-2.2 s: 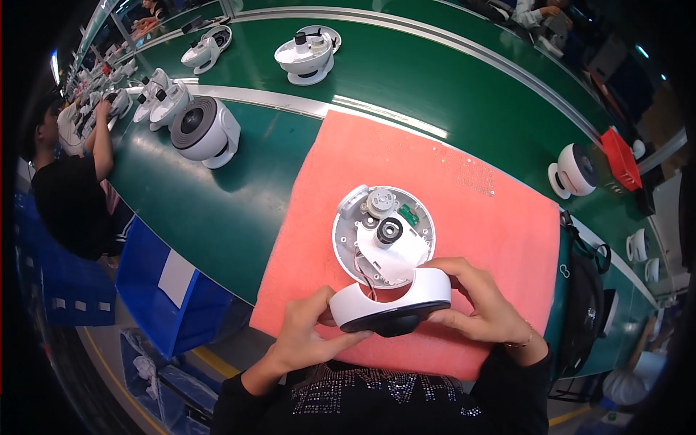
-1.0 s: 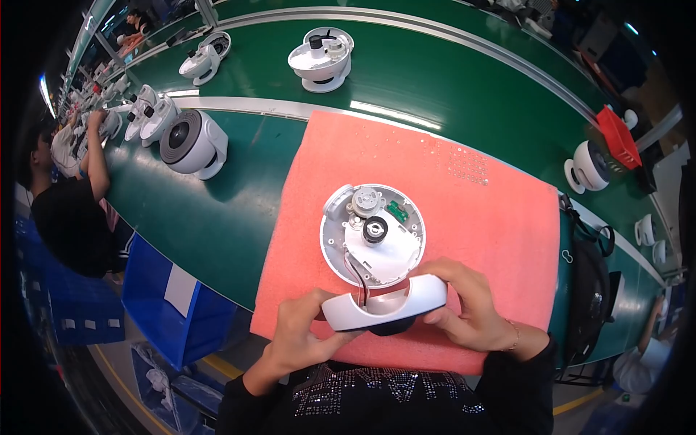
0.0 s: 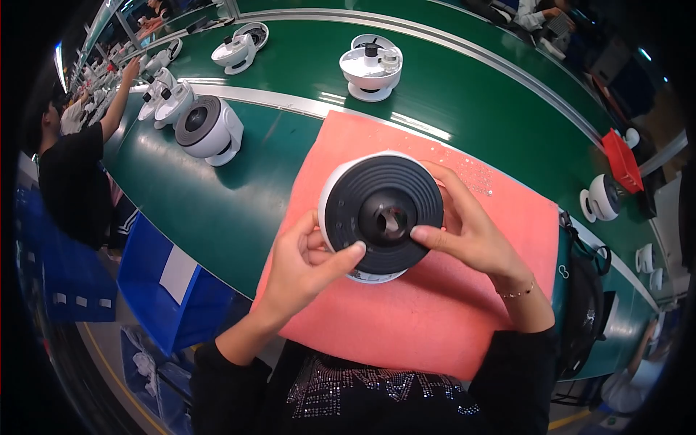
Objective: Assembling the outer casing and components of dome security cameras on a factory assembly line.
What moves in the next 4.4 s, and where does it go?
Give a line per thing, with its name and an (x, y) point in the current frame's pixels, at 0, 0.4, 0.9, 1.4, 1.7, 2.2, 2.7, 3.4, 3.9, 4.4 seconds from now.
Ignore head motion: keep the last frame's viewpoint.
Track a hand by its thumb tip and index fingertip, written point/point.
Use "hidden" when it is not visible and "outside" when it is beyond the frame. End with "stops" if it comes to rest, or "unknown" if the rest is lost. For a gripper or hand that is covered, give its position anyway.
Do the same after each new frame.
white dome camera with black faceplate: (381, 215) (377, 223) (374, 236) (369, 227) (369, 230) (370, 240) (362, 230) (360, 229) (365, 215) (360, 106)
left hand: (358, 248)/(347, 218) (359, 264)/(348, 227) (355, 268)/(338, 240) (339, 241)/(306, 242) (341, 237)/(298, 245) (336, 269)/(302, 257) (333, 242)/(294, 237) (338, 237)/(297, 238) (352, 251)/(339, 184) (310, 122)/(338, 99)
right hand: (410, 240)/(413, 165) (407, 275)/(408, 174) (410, 271)/(399, 180) (387, 186)/(408, 208) (389, 180)/(407, 207) (396, 202)/(419, 223) (389, 186)/(403, 214) (377, 201)/(380, 177) (368, 221)/(385, 179) (386, 184)/(442, 82)

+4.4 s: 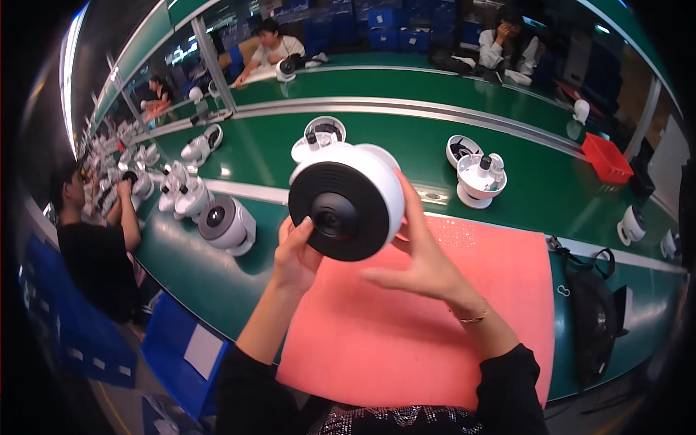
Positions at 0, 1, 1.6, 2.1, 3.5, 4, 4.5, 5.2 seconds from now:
white dome camera with black faceplate: (346, 201) (450, 171) (481, 182) stops
white dome camera with black faceplate: (478, 172) (478, 172) (530, 149) (359, 246) (384, 324) (367, 320) (366, 318) (348, 310)
left hand: (309, 222)/(329, 199) (401, 223)/(403, 219) (389, 229)/(405, 229) (286, 286)/(324, 278) (337, 330)/(333, 295) (339, 340)/(328, 314) (341, 333)/(310, 337) (335, 327)/(309, 336)
right hand: (367, 259)/(400, 171) (451, 172)/(457, 183) (545, 166)/(551, 167) (402, 209)/(387, 219) (407, 313)/(401, 288) (382, 303)/(410, 305) (382, 284)/(412, 293) (362, 333)/(339, 306)

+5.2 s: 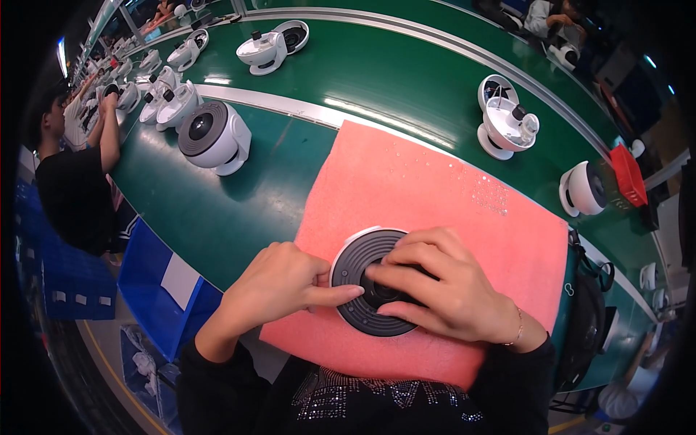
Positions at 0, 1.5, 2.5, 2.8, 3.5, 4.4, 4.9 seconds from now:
white dome camera with black faceplate: (383, 282) (530, 131) (560, 152) (560, 158) stops
white dome camera with black faceplate: (506, 120) (506, 120) (506, 120) (545, 153) (389, 157) (378, 261) (391, 280)
left hand: (353, 294)/(315, 299) (343, 88)/(372, 76) (455, 151)/(455, 147) (436, 178)/(443, 177) (310, 217)/(375, 210) (259, 335)/(297, 264) (343, 305)/(322, 251)
right hand: (396, 312)/(374, 277) (418, 177)/(479, 102) (511, 133)/(507, 141) (573, 181)/(573, 181) (496, 160)/(470, 138) (398, 360)/(370, 336) (420, 291)/(430, 258)

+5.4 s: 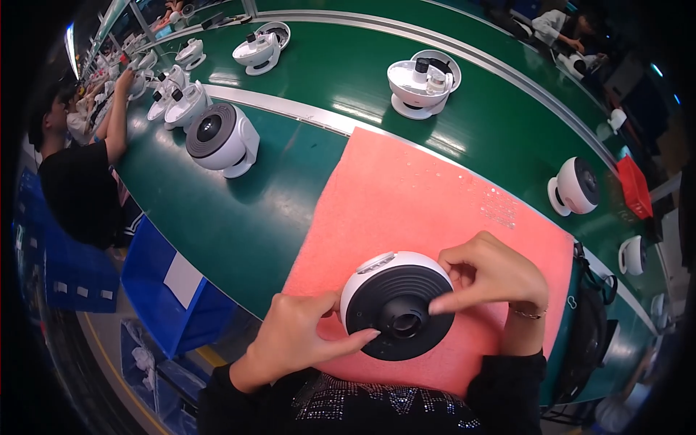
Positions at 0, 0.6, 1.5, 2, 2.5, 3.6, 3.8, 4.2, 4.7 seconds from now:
white dome camera with black faceplate: (397, 304) (354, 285) (280, 206) (236, 100) (306, 89) (322, 59) stops
white dome camera with black faceplate: (422, 85) (422, 85) (422, 85) (422, 85) (422, 85) (415, 69) (337, 37) (208, 62) (241, 224)
left hand: (367, 335)/(341, 316) (338, 314)/(299, 303) (318, 294)/(299, 197) (231, 169)/(283, 128) (279, 80)/(322, 95) (385, 67)/(396, 79) (309, 36)/(328, 55) (230, 59)/(255, 66) (307, 223)/(321, 219)
right hand: (432, 306)/(457, 286) (377, 291)/(395, 253) (306, 275)/(345, 193) (284, 214)/(325, 102) (314, 131)/(364, 95) (482, 108)/(483, 80) (473, 126)/(456, 65) (358, 101)/(327, 76) (220, 219)/(233, 184)

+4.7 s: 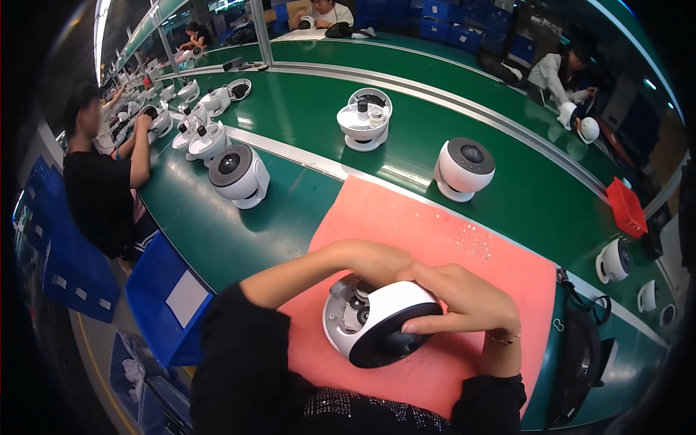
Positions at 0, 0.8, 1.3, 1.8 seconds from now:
white dome camera with black faceplate: (381, 321) (357, 320) (350, 315) (338, 309)
left hand: (401, 301)/(405, 295) (339, 348)/(319, 328) (327, 335)/(295, 328) (316, 329)/(285, 321)
right hand: (406, 330)/(395, 288) (365, 290)/(394, 294) (361, 282)/(395, 288) (342, 341)/(317, 321)

